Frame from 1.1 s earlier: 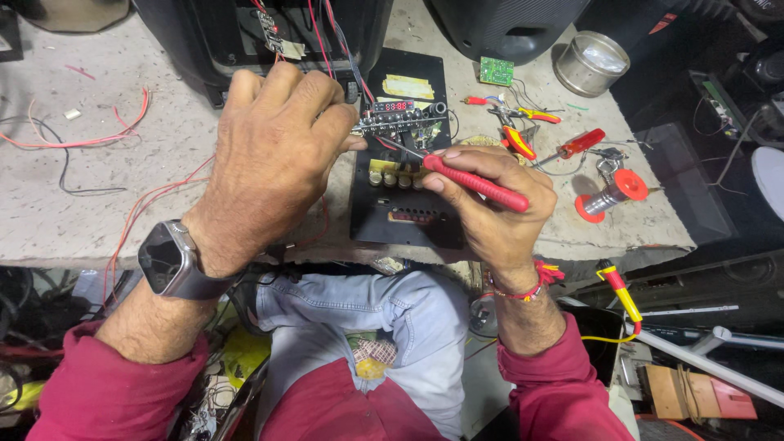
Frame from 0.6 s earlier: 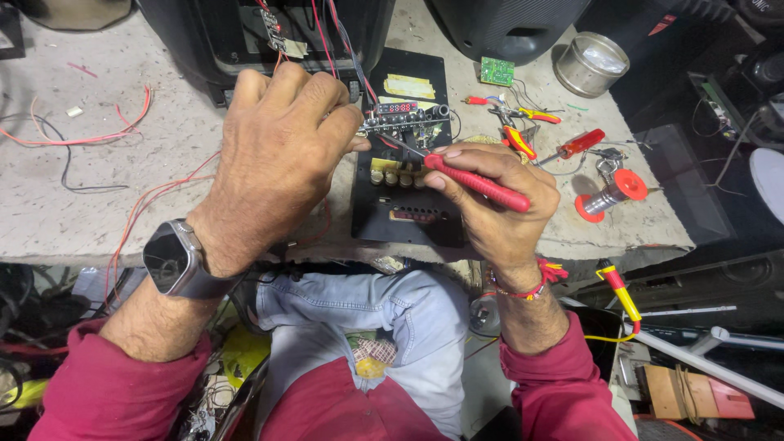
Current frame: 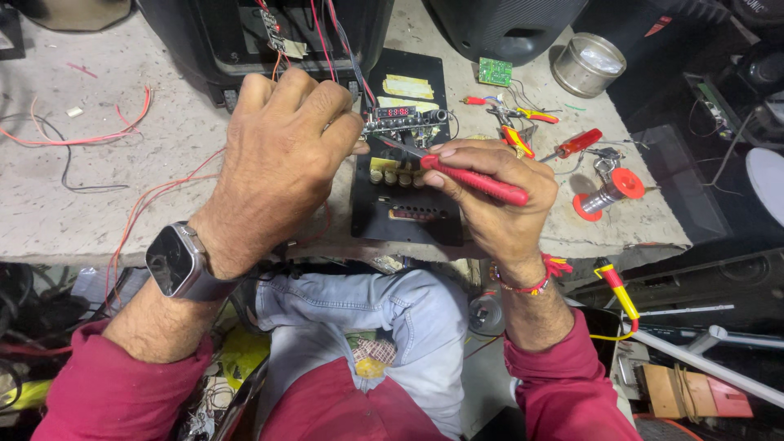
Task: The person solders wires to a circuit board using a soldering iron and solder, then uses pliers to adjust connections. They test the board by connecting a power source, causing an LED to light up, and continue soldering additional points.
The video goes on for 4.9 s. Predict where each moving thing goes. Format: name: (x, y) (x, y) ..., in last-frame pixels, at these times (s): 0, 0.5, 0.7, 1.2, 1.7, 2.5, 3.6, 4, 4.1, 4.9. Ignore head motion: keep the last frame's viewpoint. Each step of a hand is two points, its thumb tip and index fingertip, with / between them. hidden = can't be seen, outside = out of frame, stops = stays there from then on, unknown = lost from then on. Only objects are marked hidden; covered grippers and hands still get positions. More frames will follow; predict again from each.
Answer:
red-handled soldering iron: (453, 173) (459, 180) (456, 181) (452, 179) (456, 183) (453, 178) (473, 204) (484, 203) (485, 201) (568, 245)
green circuit board with LED display: (397, 123) (398, 123) (398, 125) (396, 124) (396, 125) (396, 125) (386, 132) (390, 134) (391, 134) (382, 143)
left hand: (341, 143)/(349, 124) (348, 143)/(350, 125) (348, 147)/(350, 129) (344, 148)/(350, 127) (346, 146)/(354, 125) (350, 144)/(352, 125) (339, 153)/(343, 135) (341, 153)/(346, 137) (345, 154)/(349, 137) (337, 168)/(339, 152)
right hand: (427, 176)/(447, 156) (433, 182)/(456, 163) (430, 183)/(452, 163) (424, 182)/(445, 161) (430, 185)/(453, 166) (425, 180)/(447, 162) (443, 205)/(467, 186) (455, 207)/(482, 188) (457, 206)/(481, 187) (567, 245)/(573, 217)

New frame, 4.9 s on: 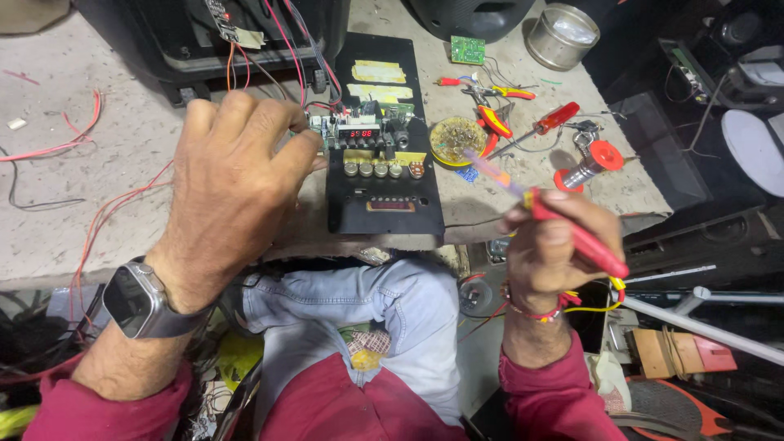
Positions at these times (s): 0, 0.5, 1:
red-handled soldering iron: (554, 220) (547, 133) (517, 132)
left hand: (310, 160)/(311, 143) (312, 177)/(300, 160) (193, 229)/(166, 216)
right hand: (552, 221)/(557, 192) (524, 132)/(547, 109) (529, 134)/(533, 122)

